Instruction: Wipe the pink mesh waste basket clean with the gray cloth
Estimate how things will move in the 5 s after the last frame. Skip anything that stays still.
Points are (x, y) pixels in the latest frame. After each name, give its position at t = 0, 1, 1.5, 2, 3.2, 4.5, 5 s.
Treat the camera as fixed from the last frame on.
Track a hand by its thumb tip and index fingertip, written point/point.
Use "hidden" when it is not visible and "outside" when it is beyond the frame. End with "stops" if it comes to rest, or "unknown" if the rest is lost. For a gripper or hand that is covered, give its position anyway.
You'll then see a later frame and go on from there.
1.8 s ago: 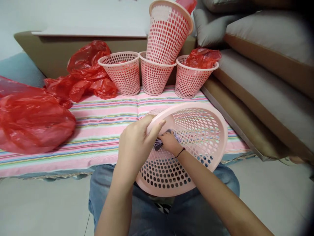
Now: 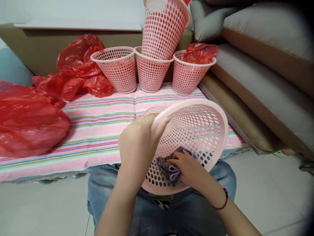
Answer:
pink mesh waste basket: (183, 143) (183, 144) (183, 144) (182, 142) (174, 131) (185, 136) (183, 134)
gray cloth: (175, 165) (166, 137) hidden hidden (202, 198) (165, 134) (165, 138)
left hand: (167, 118)/(158, 129) (171, 118)/(167, 120) (174, 117)/(171, 118) (172, 116)/(169, 117) (155, 93)/(153, 106) (182, 103)/(171, 114) (179, 99)/(173, 108)
right hand: (181, 170)/(165, 163) (162, 137)/(156, 137) unknown

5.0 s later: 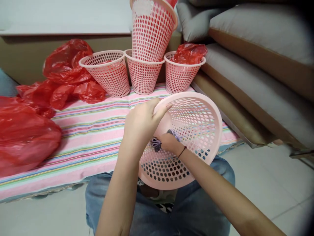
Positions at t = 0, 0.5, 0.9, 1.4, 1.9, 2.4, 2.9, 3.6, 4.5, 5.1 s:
pink mesh waste basket: (179, 138) (176, 137) (174, 135) (176, 139) (180, 137) (179, 139) (181, 137) (185, 134) (187, 136) (185, 132)
gray cloth: (162, 140) (173, 159) (187, 178) (188, 187) (172, 154) (168, 133) (171, 130) (169, 129) (173, 133) (197, 157)
left hand: (172, 103)/(166, 111) (167, 103)/(161, 113) (167, 102)/(161, 111) (171, 104)/(165, 114) (173, 102)/(164, 113) (174, 99)/(165, 111) (179, 98)/(168, 111) (186, 92)/(174, 106) (197, 95)/(183, 103) (190, 91)/(178, 99)
right hand: (160, 142)/(155, 140) (179, 165)/(163, 159) (197, 190)/(171, 178) (200, 196)/(170, 185) (174, 154)/(168, 144) (166, 136)/(161, 128) (165, 134)/(162, 135) (167, 133)/(163, 134) (170, 136)/(164, 137) (203, 163)/(183, 160)

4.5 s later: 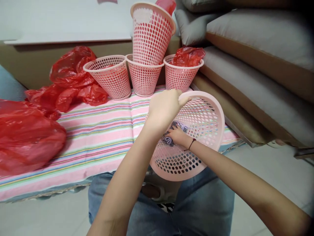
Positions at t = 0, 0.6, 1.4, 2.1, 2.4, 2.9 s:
gray cloth: (173, 133) (196, 156) (201, 157) (171, 134) (169, 132) hidden
left hand: (193, 97)/(180, 104) (186, 93)/(176, 101) stops
right hand: (170, 137)/(165, 137) (202, 162)/(182, 160) (204, 162)/(184, 160) (168, 135)/(166, 137) (165, 133)/(162, 134) unknown

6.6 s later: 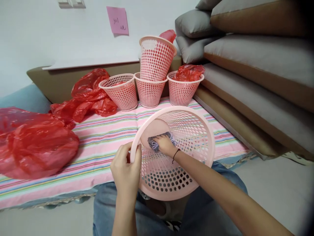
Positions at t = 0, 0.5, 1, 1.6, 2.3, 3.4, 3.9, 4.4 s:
gray cloth: (165, 145) (161, 148) (167, 158) (184, 190) (179, 181) (172, 164) (174, 169) (176, 169)
left hand: (138, 146)/(139, 146) (143, 149)/(146, 133) (145, 149)/(148, 131) (146, 153)/(150, 140) (145, 154)/(151, 140) (151, 158)/(157, 145) (151, 155)/(156, 143) (154, 155)/(157, 143)

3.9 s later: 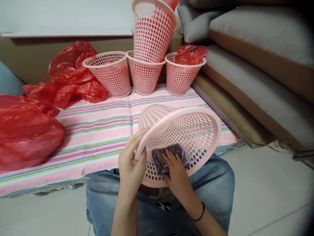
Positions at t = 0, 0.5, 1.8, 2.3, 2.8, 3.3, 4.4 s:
pink mesh waste basket: (175, 142) (176, 141) (175, 141) (175, 143) (172, 140) (167, 138) (168, 142)
gray cloth: (168, 158) (170, 158) (171, 162) (170, 149) (162, 172) (191, 172) (169, 170)
left hand: (145, 145)/(151, 132) (148, 145)/(152, 132) (144, 147)/(151, 133) (147, 147)/(155, 134) (140, 143)/(144, 130) (132, 146)/(130, 132) (137, 155)/(136, 138)
right hand: (169, 173)/(161, 155) (171, 172)/(162, 157) (176, 157)/(171, 153) (172, 160)/(165, 148) (166, 186)/(160, 164) (202, 178)/(193, 162) (185, 163)/(172, 159)

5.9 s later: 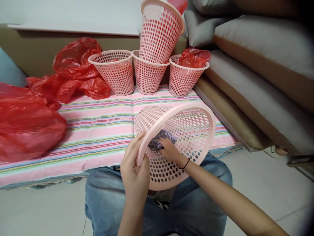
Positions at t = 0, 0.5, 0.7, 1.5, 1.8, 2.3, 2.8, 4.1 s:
pink mesh waste basket: (173, 142) (172, 141) (173, 143) (177, 143) (176, 142) (176, 142) (176, 143) (167, 158)
gray cloth: (161, 141) (157, 149) (158, 146) (166, 135) (166, 129) hidden hidden (157, 175)
left hand: (144, 154)/(149, 136) (140, 156)/(147, 136) (142, 155)/(150, 136) (145, 153)/(155, 134) (147, 150)/(154, 133) (150, 150)/(157, 133) (150, 147)/(154, 133) (131, 137)/(136, 119)
right hand: (160, 147)/(153, 143) (166, 155)/(153, 151) unknown

